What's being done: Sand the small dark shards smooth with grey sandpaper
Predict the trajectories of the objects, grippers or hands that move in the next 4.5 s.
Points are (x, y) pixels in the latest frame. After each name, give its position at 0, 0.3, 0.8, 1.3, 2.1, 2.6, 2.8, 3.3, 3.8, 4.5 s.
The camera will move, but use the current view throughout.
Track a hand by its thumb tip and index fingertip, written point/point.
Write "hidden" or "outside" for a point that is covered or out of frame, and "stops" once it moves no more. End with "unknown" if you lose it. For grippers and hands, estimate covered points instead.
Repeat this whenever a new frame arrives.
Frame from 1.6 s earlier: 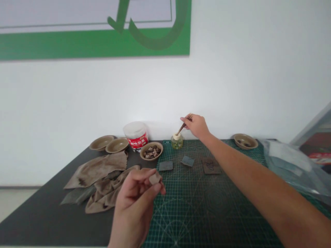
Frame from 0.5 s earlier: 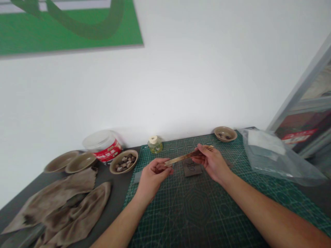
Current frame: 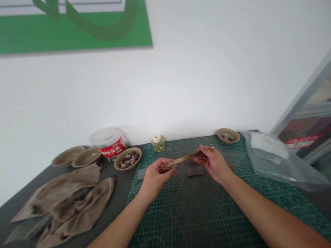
bundle of brown reed sticks: (190, 156) (190, 156) (193, 156) (183, 133) (158, 127) stops
small brownish shard: (165, 167) (164, 167) (164, 168) (175, 175) (171, 178) (169, 172) (164, 167) (170, 166) (214, 134) hidden
left hand: (176, 170)/(174, 163) (175, 169)/(172, 162) (175, 171)/(171, 164) (175, 182)/(179, 176) (173, 183)/(178, 177) (172, 176)/(174, 172) (168, 170)/(168, 167) (171, 173)/(171, 169) (173, 172)/(173, 165) (174, 172)/(174, 168)
right hand: (202, 147)/(199, 151) (202, 147)/(200, 151) (203, 147)/(202, 150) (186, 130)/(185, 131) (152, 124)/(156, 127) (150, 133)/(158, 131) (158, 144)/(167, 138) (170, 173)/(175, 167) (209, 139)/(211, 136) (223, 135)/(227, 133)

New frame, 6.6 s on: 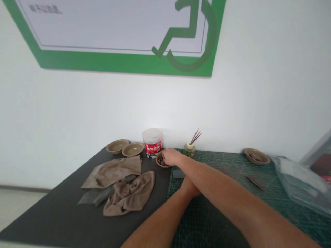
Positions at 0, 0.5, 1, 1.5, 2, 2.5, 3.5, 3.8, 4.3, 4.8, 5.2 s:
small dark shard: hidden hidden (169, 146) (221, 176) (224, 184) (219, 179) (217, 175) (213, 172) (212, 172) (212, 173) (214, 176)
worn grey sandpaper piece: (255, 182) (255, 182) (255, 182) (255, 182) (255, 182) (255, 182) (252, 167) (224, 162) (215, 172) stops
right hand: (163, 162)/(164, 158) (163, 160)/(163, 158) (167, 153)/(165, 147) (224, 181)/(221, 175) (230, 184)/(226, 185) (261, 166)/(257, 164) (254, 166)/(253, 168) (225, 163)/(225, 163) (217, 170)/(214, 170) stops

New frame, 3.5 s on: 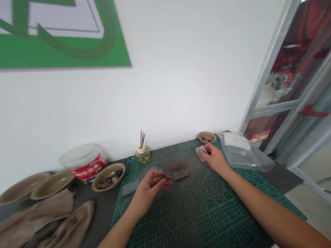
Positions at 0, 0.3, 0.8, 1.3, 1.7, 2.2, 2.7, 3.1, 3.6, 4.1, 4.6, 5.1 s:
worn grey sandpaper piece: (201, 152) (173, 160) (166, 173) (166, 174) (167, 175) (166, 175) (167, 173) (168, 169) (166, 173) (166, 176) (167, 175) (167, 171)
left hand: (166, 180)/(165, 177) (161, 177)/(161, 177) (161, 179)/(159, 177) (161, 181)/(160, 182) (163, 184)/(162, 184) (163, 183)/(161, 185) (164, 182)/(162, 182) (161, 177)/(157, 173) (162, 179)/(161, 177) (163, 184)/(161, 183) (163, 182)/(162, 181) (165, 182)/(163, 181)
right hand: (200, 152)/(201, 154) (170, 162)/(171, 162) (164, 172)/(163, 172) (164, 173)/(165, 173) (165, 172)/(165, 172) (164, 174)/(165, 171) (165, 172)/(166, 170) (168, 169)/(169, 167) (166, 173)/(167, 170) (165, 176)/(167, 172) (165, 176)/(166, 172) (167, 169)/(168, 169)

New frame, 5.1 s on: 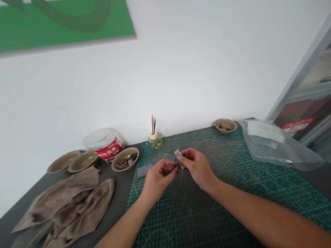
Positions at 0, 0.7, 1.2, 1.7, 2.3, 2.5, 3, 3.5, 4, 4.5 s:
small dark shard: (177, 166) (174, 163) (173, 164) (171, 166) (167, 162) (168, 163) (170, 167) (170, 164) (169, 165) (168, 163)
worn grey sandpaper piece: (179, 158) (182, 161) (177, 162) (174, 165) (179, 161) (180, 158) (174, 166) (174, 164) (173, 167) (181, 159)
left hand: (177, 170)/(175, 168) (176, 168)/(175, 166) (174, 168)/(172, 169) (174, 169)/(170, 170) (169, 165)/(165, 162) (171, 165)/(167, 160) (173, 168)/(169, 170) (172, 166)/(168, 169) (172, 168)/(167, 171) (170, 167)/(164, 169)
right hand: (180, 157)/(181, 157) (180, 166)/(176, 163) (180, 169)/(169, 159) (179, 171)/(168, 159) (182, 166)/(174, 158) (184, 163)/(175, 154) (180, 170)/(169, 162) (181, 169)/(169, 160) (181, 170)/(169, 161) (183, 162)/(176, 155)

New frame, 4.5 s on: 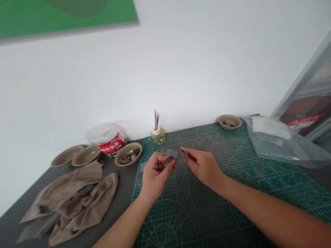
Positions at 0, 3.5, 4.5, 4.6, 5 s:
small dark shard: (172, 158) (201, 186) (206, 188) (208, 189) (211, 186)
worn grey sandpaper piece: (185, 154) (215, 204) (207, 186) stops
left hand: (174, 162)/(168, 165) (202, 191)/(204, 188) (202, 199)/(206, 190) (204, 198)/(205, 191) (204, 195)/(206, 184)
right hand: (187, 158)/(180, 150) (231, 212)/(222, 194) (210, 195)/(205, 188) (211, 195)/(205, 189) (211, 193)/(208, 192)

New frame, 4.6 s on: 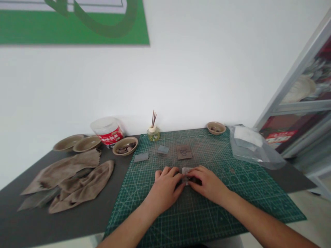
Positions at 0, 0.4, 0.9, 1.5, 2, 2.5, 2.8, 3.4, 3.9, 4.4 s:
small dark shard: (188, 178) (191, 176) (190, 178) (187, 175) (191, 173) (192, 173) (193, 179) (190, 180) (191, 171) (194, 174)
left hand: (183, 184)/(186, 179) (184, 182)/(187, 175) (184, 183)/(188, 172) stops
right hand: (190, 183)/(186, 178) (190, 181)/(188, 181) (191, 181)/(190, 183) (189, 178)/(187, 179) (192, 178)/(192, 179) (192, 178)/(192, 179) (192, 180)/(193, 182) (193, 184)/(192, 186) (192, 177)/(193, 179) (193, 177)/(194, 179)

